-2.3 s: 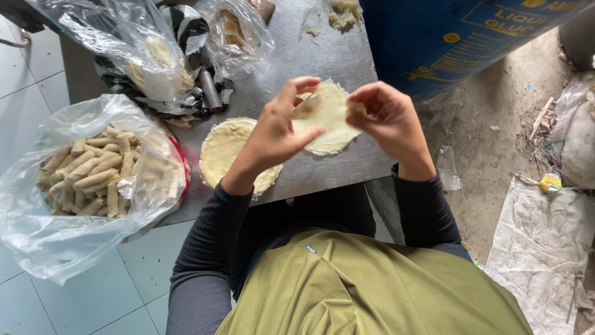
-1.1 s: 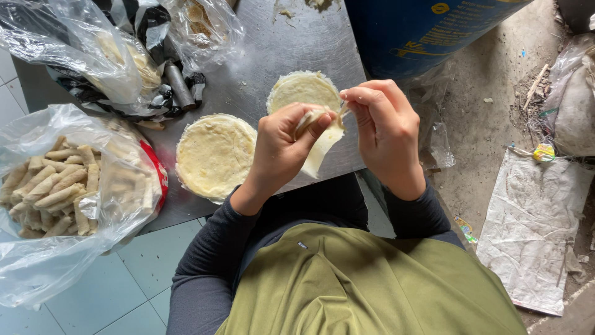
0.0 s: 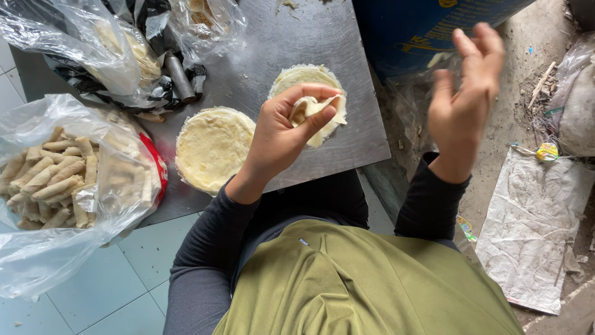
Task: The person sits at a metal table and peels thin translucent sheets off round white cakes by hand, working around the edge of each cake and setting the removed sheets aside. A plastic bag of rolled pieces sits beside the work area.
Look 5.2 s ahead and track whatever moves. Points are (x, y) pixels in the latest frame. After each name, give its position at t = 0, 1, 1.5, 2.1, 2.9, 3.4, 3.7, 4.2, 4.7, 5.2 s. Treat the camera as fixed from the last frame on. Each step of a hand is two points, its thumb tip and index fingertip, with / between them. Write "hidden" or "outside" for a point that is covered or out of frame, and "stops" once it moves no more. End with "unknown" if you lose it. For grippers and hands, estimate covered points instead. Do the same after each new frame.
thin round pastry sheet: (318, 116) (309, 108) stops
left hand: (333, 112)/(338, 97) (288, 84)/(281, 85) (290, 84)/(277, 76) (238, 189)/(234, 179) (231, 185)/(228, 182) (237, 183)/(232, 176) (241, 181)/(235, 178) (246, 179)/(239, 174) (240, 171)/(234, 166) (239, 177)/(218, 176)
right hand: (433, 73)/(446, 43) (325, 79)/(330, 77) (327, 77)/(335, 70) (255, 174)/(246, 171) (246, 183)/(242, 178) (244, 175)/(240, 175) (245, 175)/(244, 171) (262, 173)/(257, 166) (259, 184)/(251, 177) (244, 164)/(234, 160)

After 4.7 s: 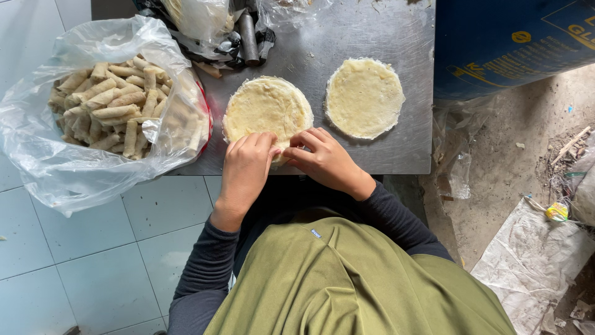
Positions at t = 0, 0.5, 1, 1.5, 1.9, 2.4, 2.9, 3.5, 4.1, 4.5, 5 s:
thin round pastry sheet: (268, 114) (265, 122) (263, 118) (257, 118) (299, 67) (421, 63) (429, 50) (440, 16) outside outside outside
left hand: (277, 147)/(272, 141) (275, 153)/(257, 146) (252, 150)/(249, 142) (267, 147)/(227, 126) (265, 151)/(248, 135) (343, 99)/(360, 82) (398, 57)/(415, 61) (404, 33)/(415, 20) outside outside outside
right hand: (291, 165)/(287, 155) (282, 141)/(274, 135) (266, 163)/(260, 141) (269, 96)/(271, 103) (323, 42)/(316, 45) (417, 52)/(413, 45) (403, 77)/(420, 60) (416, 38)/(431, 17) outside outside outside

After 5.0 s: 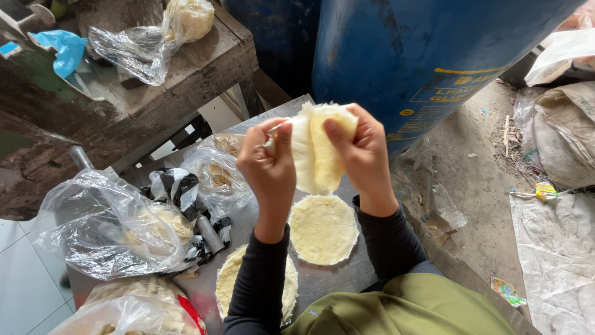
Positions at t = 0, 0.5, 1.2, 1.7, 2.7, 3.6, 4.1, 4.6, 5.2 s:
thin round pastry sheet: (297, 149) (290, 139) (326, 243) (335, 268) (329, 242) (326, 228) (320, 242) stops
thin round pastry sheet: (329, 147) (383, 124) (367, 226) (378, 235) (390, 229) (377, 220) (342, 222) (349, 236) (336, 243)
left hand: (286, 123)/(287, 123) (246, 121)/(249, 126) (328, 177)/(321, 172) (350, 201)/(346, 195) (312, 225)/(307, 216) (304, 207)/(289, 197) (343, 229)/(323, 199) (344, 247)/(325, 222) (332, 240)/(316, 223)
right hand: (327, 120)/(325, 118) (426, 92)/(418, 106) (330, 204)/(339, 170) (343, 227)/(336, 186) (363, 206)/(360, 200) (344, 191)/(347, 186) (368, 195)/(343, 189) (342, 220)/(340, 214) (339, 239)/(335, 223)

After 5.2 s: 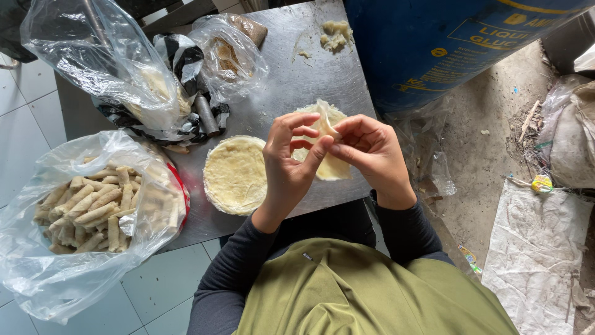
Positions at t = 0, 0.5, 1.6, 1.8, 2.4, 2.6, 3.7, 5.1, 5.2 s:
thin round pastry sheet: (329, 147) (326, 150) (327, 156) (333, 154) (344, 174) (346, 174) (331, 149) (339, 148) (345, 137)
thin round pastry sheet: hidden hidden hidden hidden hidden hidden hidden (309, 150) (303, 135)
left hand: (327, 140)/(315, 119) (326, 146)/(324, 130) (309, 136)/(307, 131) (324, 145)/(317, 127) (341, 162)/(340, 154) (341, 165)/(344, 156) (332, 158)/(328, 154) (301, 131)/(297, 129) (282, 126)/(284, 124)
right hand: (333, 146)/(333, 131) (342, 146)/(336, 134) (339, 145)/(337, 139) (346, 146)/(339, 142) (359, 153)/(352, 153) (360, 152)/(354, 153) (345, 139)/(342, 132) (339, 132)/(337, 130) (359, 118)/(348, 121)

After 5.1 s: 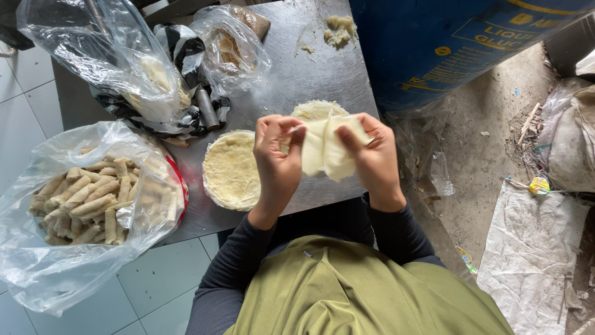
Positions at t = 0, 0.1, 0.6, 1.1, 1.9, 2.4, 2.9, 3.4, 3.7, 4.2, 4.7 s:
thin round pastry sheet: (341, 145) (348, 134) (367, 128) (349, 160) (321, 132) (322, 144) (322, 144) (322, 144) hidden hidden hidden
thin round pastry sheet: (311, 146) (304, 131) (219, 144) (239, 139) (260, 134) (291, 126) (331, 114) (332, 122) (322, 133) (322, 133) (320, 138)
left hand: (303, 127)/(299, 124) (283, 121)/(286, 119) (242, 132)/(224, 122) (318, 154)/(322, 148) (298, 153)/(299, 156) (310, 144)/(301, 137) (319, 112)/(318, 98) (320, 114)/(323, 108) (311, 119)/(308, 113) (307, 112)/(303, 111) (264, 186)/(256, 173)
right hand: (341, 129)/(339, 127) (361, 115)/(350, 118) (383, 117)/(375, 111) (362, 148)/(359, 142) (350, 154)/(340, 152) (331, 166)/(332, 136) (354, 103)/(354, 98) (359, 116)/(360, 108) (341, 115)/(340, 111) (341, 113)/(344, 107) (294, 172)/(286, 165)

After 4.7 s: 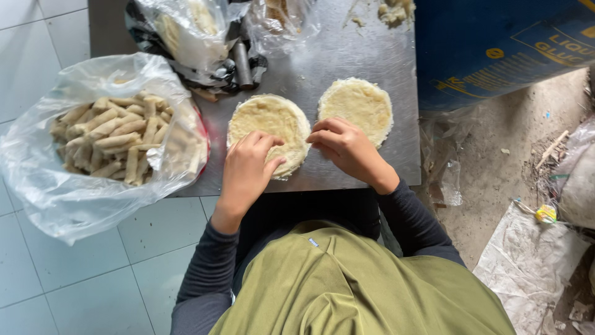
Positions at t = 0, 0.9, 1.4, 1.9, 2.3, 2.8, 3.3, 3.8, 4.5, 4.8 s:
thin round pastry sheet: (269, 128) (269, 128) (259, 138) (255, 134) (260, 128) (288, 99) (390, 103) (405, 120) (366, 119) (367, 118)
left hand: (285, 158)/(280, 143) (265, 170)/(239, 147) (256, 161)/(232, 146) (250, 158)/(229, 142) (248, 159)/(225, 139) (243, 162)/(224, 139) (246, 167)/(221, 145) (361, 106)/(364, 98) (319, 128)/(327, 130) (317, 130)/(324, 132)
right hand: (317, 149)/(311, 141) (272, 169)/(269, 162) (260, 148)/(256, 135) (259, 136)/(256, 127) (245, 132)/(255, 126) (290, 64)/(299, 77) (383, 76)/(378, 84) (411, 93)/(419, 94) (362, 149)/(358, 143) (362, 153)/(357, 144)

